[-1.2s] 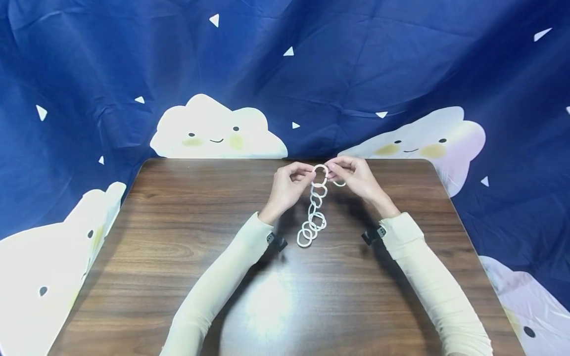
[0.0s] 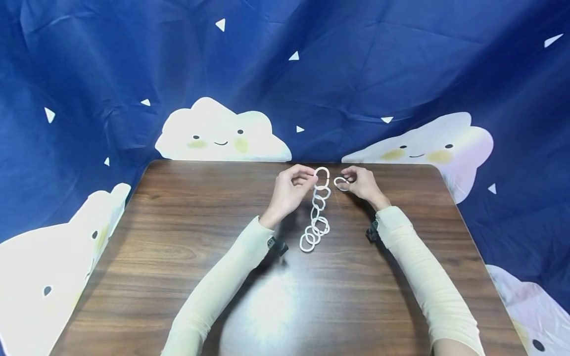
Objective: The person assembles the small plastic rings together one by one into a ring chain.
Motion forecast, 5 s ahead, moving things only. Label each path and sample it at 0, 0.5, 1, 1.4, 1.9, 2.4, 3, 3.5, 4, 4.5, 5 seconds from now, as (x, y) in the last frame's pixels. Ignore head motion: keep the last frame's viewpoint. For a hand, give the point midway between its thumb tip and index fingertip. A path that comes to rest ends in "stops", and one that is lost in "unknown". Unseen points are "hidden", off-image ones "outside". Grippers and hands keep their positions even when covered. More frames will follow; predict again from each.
right hand: (346, 179) (347, 182) (349, 181) (357, 178) (360, 173) (357, 172) (359, 166) (354, 168) (351, 169) (346, 171) (345, 173)

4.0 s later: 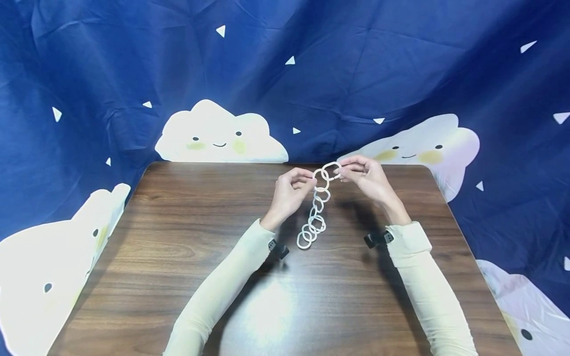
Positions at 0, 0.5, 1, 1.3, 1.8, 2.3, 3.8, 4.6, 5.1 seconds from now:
white plastic ring chain: (316, 210) (318, 210) (318, 210) (319, 210) (319, 209) (320, 208) (333, 205) (344, 203) (348, 204)
small white plastic ring: (331, 171) (328, 173) (329, 173) (325, 174) (327, 172) (329, 169) (351, 167) (371, 163) (378, 164)
left hand: (321, 179) (321, 179) (322, 180) (323, 180) (321, 181) (323, 183) (318, 228) (311, 231) (309, 231)
right hand: (345, 167) (341, 170) (340, 171) (339, 171) (341, 166) (341, 162) (365, 160) (384, 157) (391, 159)

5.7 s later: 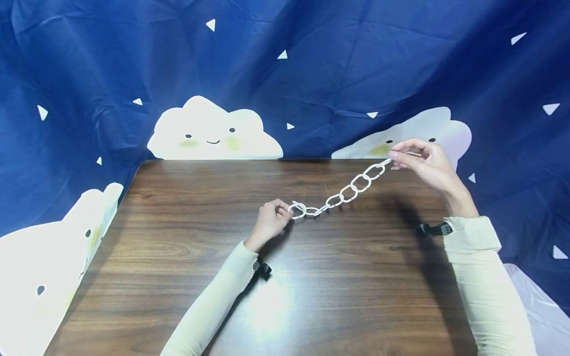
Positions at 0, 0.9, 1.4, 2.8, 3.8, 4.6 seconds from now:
white plastic ring chain: (342, 197) (339, 201) (335, 199) (327, 197) (324, 203) (323, 206)
small white plastic ring: (386, 162) (401, 173) (404, 183) (402, 190) (389, 200) (382, 204)
left hand: (297, 212) (277, 206) (269, 202) (263, 199) (264, 204) (262, 209)
right hand: (397, 154) (407, 163) (410, 175) (410, 192) (400, 199) (393, 202)

